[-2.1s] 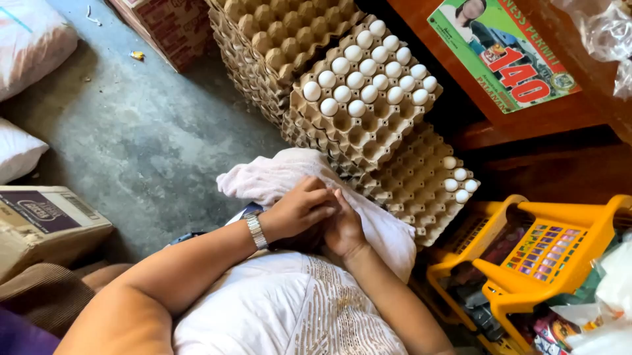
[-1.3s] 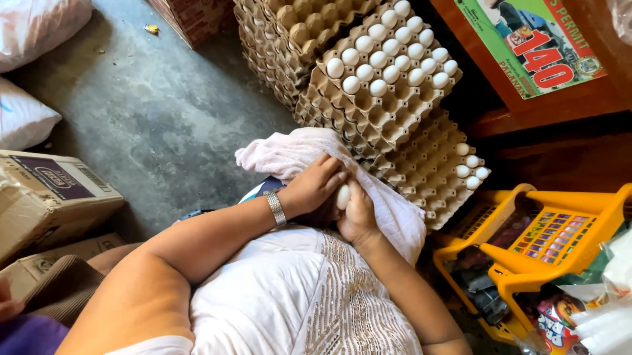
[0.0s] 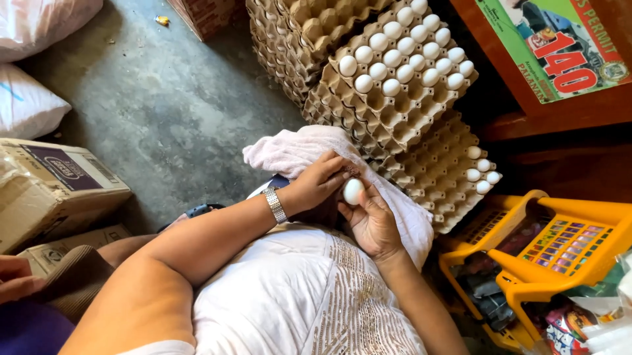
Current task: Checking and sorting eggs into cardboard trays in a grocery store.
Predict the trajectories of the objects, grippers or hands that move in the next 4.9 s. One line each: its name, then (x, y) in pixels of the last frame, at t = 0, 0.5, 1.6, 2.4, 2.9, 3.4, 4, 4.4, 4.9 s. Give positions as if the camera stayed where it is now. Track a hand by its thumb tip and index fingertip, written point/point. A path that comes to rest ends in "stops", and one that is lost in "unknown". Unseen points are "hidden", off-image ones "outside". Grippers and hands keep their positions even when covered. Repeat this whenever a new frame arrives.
brown wiping cloth: (322, 211) (327, 209) (333, 213) (330, 212) (342, 219) (333, 206) (326, 194) (331, 187) (336, 180)
white egg: (354, 191) (356, 192) (369, 182) (362, 188) (367, 189) (373, 190) (447, 166) (449, 145) (439, 145)
left hand: (347, 176)/(354, 169) (356, 178)/(362, 169) (360, 188)/(364, 170) (355, 177)/(361, 172) (364, 201)/(369, 183) (349, 181)/(348, 177) (337, 169)/(338, 167) (334, 165)/(336, 165) (336, 160)/(337, 161)
right hand: (363, 189)/(355, 177) (366, 191)/(364, 179) (366, 189)/(365, 174) (373, 188)/(366, 175) (375, 186)/(367, 179) (386, 190)/(377, 176) (447, 166)/(458, 159) (447, 146)/(456, 136) (444, 148)/(446, 140)

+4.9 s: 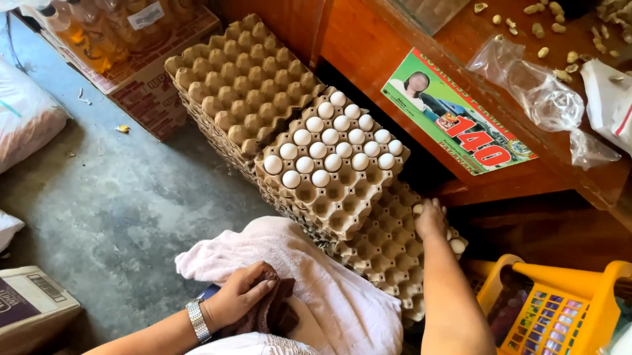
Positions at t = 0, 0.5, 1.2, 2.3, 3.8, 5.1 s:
brown wiping cloth: (271, 310) (273, 307) (275, 303) outside outside outside
white egg: (419, 209) (419, 208) hidden (430, 224) stops
white egg: (386, 161) (386, 161) (386, 167) outside outside outside
left hand: (270, 285)/(273, 283) (272, 283)/(276, 281) (272, 290)/(275, 288) outside (286, 345)/(292, 334) outside/(293, 348)
right hand: (422, 216)/(422, 206) (421, 212)/(423, 204) (385, 174)/(394, 163) (303, 334)/(299, 306) (301, 336)/(294, 347) (307, 318)/(298, 328)

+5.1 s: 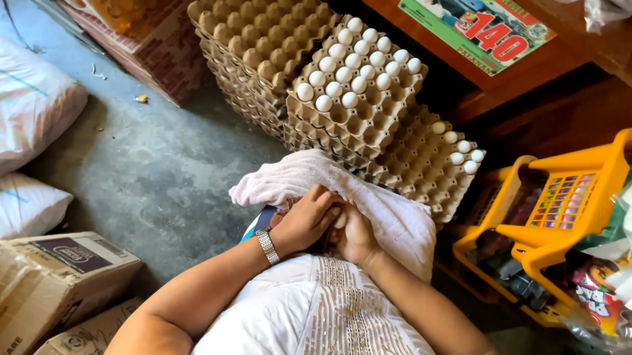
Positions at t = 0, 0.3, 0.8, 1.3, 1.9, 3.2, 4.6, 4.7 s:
brown wiping cloth: (324, 240) (324, 238) (321, 221) (317, 217) (321, 198) (326, 182) (318, 205) (324, 204)
white egg: (340, 219) (343, 221) (374, 193) (440, 169) (443, 146) hidden (446, 145) (446, 145)
white egg: (414, 65) (414, 65) (414, 65) (414, 65) (414, 65) (421, 71) (380, 158) (362, 173)
left hand: (338, 211)/(343, 202) (341, 205)/(345, 199) (320, 195)/(323, 192) (314, 190)/(319, 189) (313, 180)/(317, 178) (317, 171)/(322, 168) (315, 181)/(319, 180) (319, 181)/(325, 180)
right hand: (345, 201)/(339, 209) (347, 201)/(341, 212) (376, 193)/(367, 180) (431, 174)/(440, 168) (441, 159)/(446, 145) (421, 88)/(424, 68) (388, 161)/(377, 153) (370, 175)/(358, 169)

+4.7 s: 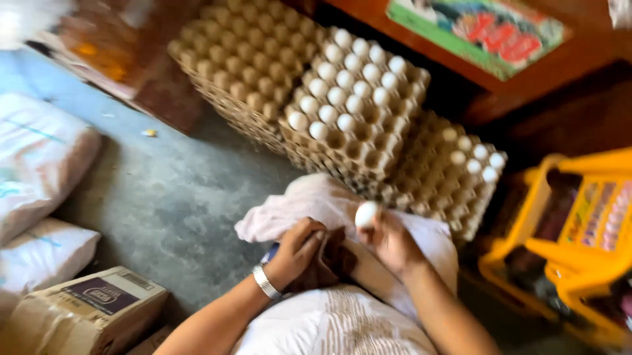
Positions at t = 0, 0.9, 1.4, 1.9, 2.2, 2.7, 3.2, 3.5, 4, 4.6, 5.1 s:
brown wiping cloth: (328, 258) (324, 284) (331, 279) (328, 280) (333, 280) (330, 271) (332, 275) (325, 267) (324, 254) stops
white egg: (367, 214) (338, 284) (336, 275) (341, 275) (346, 270) (337, 290) (416, 205) (437, 157) (429, 137) hidden hidden
left hand: (321, 234)/(327, 231) (326, 257)/(334, 253) (333, 269)/(338, 260) (318, 261)/(327, 255) (327, 264)/(334, 257) (327, 257)/(335, 252) (327, 260)/(333, 258) (317, 250)/(322, 251) (312, 242)/(317, 245) stops
right hand: (376, 215)/(364, 208) (338, 292)/(339, 261) (323, 287)/(325, 263) (332, 281)/(342, 248) (351, 263)/(348, 255) (340, 285)/(332, 271) (417, 203)/(418, 195) (435, 161)/(443, 150) (436, 144)/(433, 135) (404, 100)/(406, 93) (379, 116)/(382, 96)

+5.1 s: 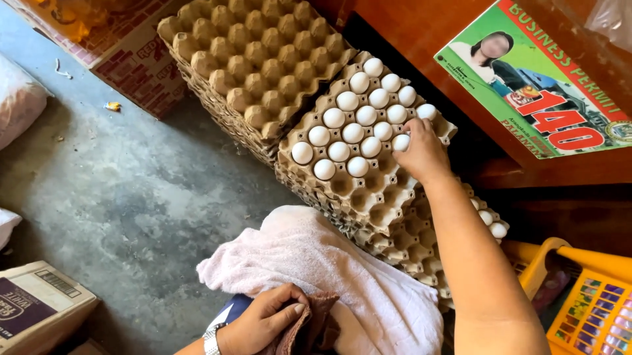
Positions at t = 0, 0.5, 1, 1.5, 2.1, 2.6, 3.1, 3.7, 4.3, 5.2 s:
brown wiping cloth: (316, 323) (309, 329) (313, 349) outside outside outside outside outside outside (335, 335)
white egg: (401, 143) (408, 144) (423, 287) outside outside outside outside (326, 349) (434, 243) hidden
left hand: (298, 309)/(304, 313) (299, 308)/(305, 310) (303, 328)/(309, 326) outside/(325, 354) (323, 347)/(332, 343) outside/(340, 347) outside (328, 351)/(336, 349) (330, 345)/(333, 337) (323, 317)/(327, 320)
right hand: (398, 153)/(407, 131) (408, 148)/(412, 134) (433, 297)/(417, 271) outside/(347, 343) outside/(320, 350) outside (350, 351)/(337, 334) (329, 354)/(320, 334) (428, 253)/(440, 237) (468, 173)/(467, 165)

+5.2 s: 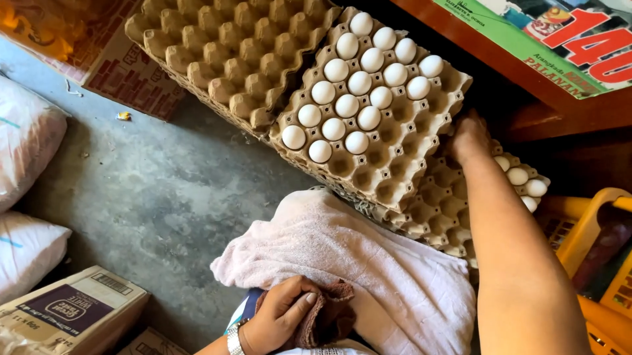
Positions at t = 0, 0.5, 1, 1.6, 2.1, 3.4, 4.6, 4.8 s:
brown wiping cloth: (326, 314) (325, 308) (324, 306) (321, 321) outside (306, 351) (326, 353) outside
white egg: (418, 88) (418, 88) (416, 81) (386, 209) (344, 292) (367, 320) outside outside
left hand: (312, 298)/(317, 300) (313, 295)/(318, 296) (312, 292)/(316, 295) (310, 299)/(317, 299) (311, 348)/(319, 339) (302, 330)/(305, 316) (332, 314)/(338, 302) (330, 318)/(338, 306)
right hand: (466, 122)/(465, 113) (428, 98)/(435, 71) (416, 90)/(421, 69) (404, 208)/(393, 187) (355, 286)/(343, 279) (376, 315)/(370, 300) outside/(325, 345) outside/(336, 340)

